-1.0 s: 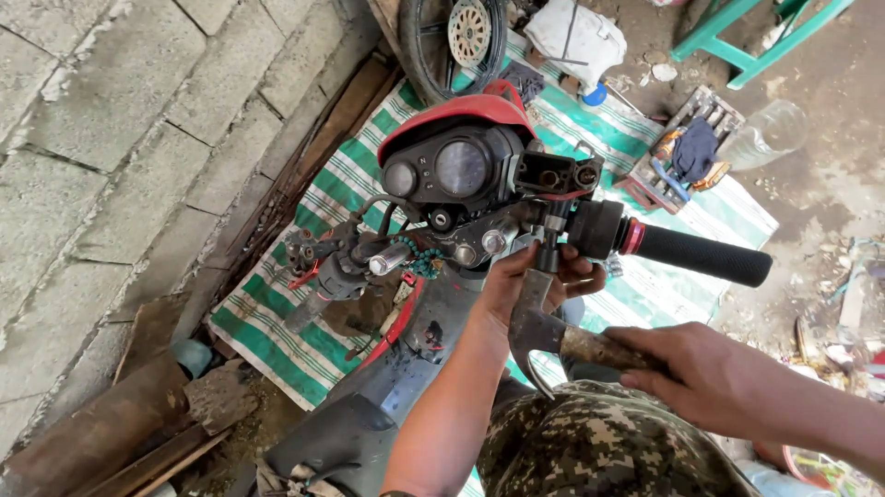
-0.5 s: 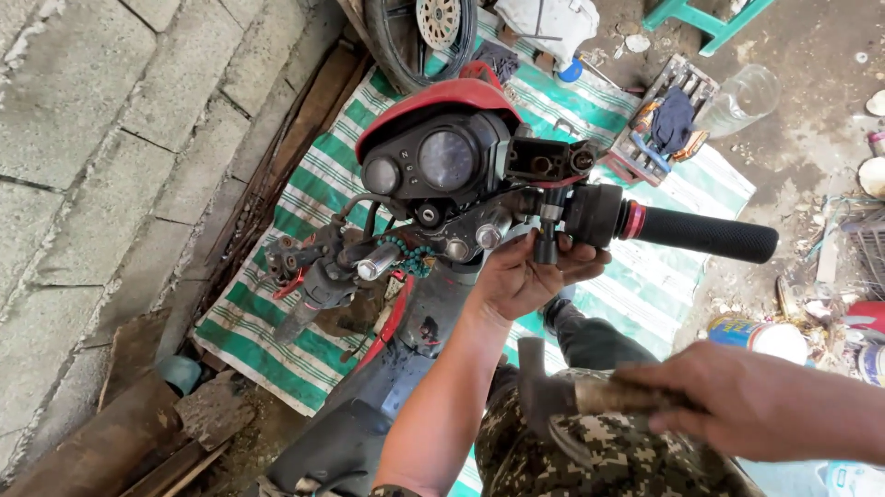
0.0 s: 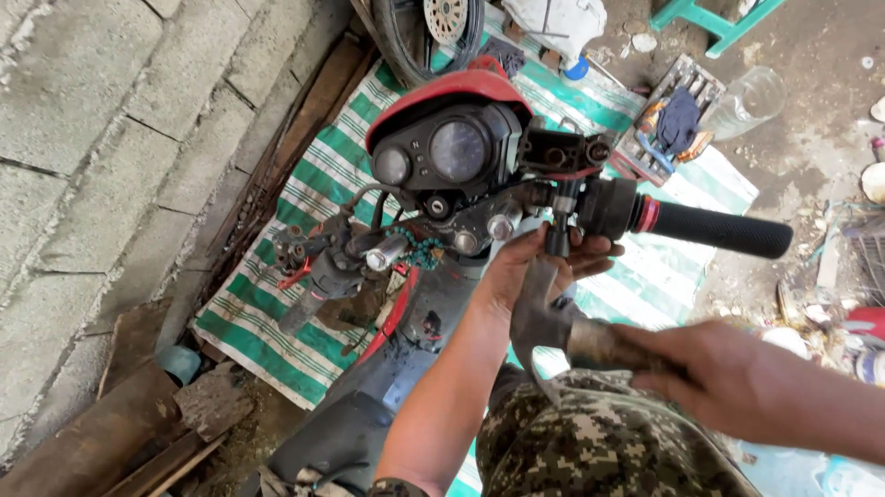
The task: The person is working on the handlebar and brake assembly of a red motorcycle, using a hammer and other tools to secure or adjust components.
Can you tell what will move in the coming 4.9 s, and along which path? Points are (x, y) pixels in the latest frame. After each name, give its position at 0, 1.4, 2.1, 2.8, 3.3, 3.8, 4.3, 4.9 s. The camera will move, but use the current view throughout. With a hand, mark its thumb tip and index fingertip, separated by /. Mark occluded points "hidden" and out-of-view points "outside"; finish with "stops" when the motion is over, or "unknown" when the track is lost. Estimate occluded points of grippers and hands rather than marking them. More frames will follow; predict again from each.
claw hammer with wooden handle: (597, 341) (585, 424) (585, 401) (590, 343) (591, 370) (585, 327) (610, 359) (567, 395)
left hand: (542, 235)/(584, 243) (527, 218)/(584, 239) (527, 209)/(587, 235) (527, 212)/(585, 238) (526, 211)/(588, 233) (514, 219)/(572, 240) (489, 262)/(533, 256) (480, 416)/(502, 404)
right hand: (639, 391)/(610, 344) (632, 433)/(588, 381) (630, 428)/(595, 378) (625, 388)/(595, 336) (629, 408)/(597, 355) (620, 379)/(584, 317) (652, 366)/(604, 334) (602, 413)/(564, 368)

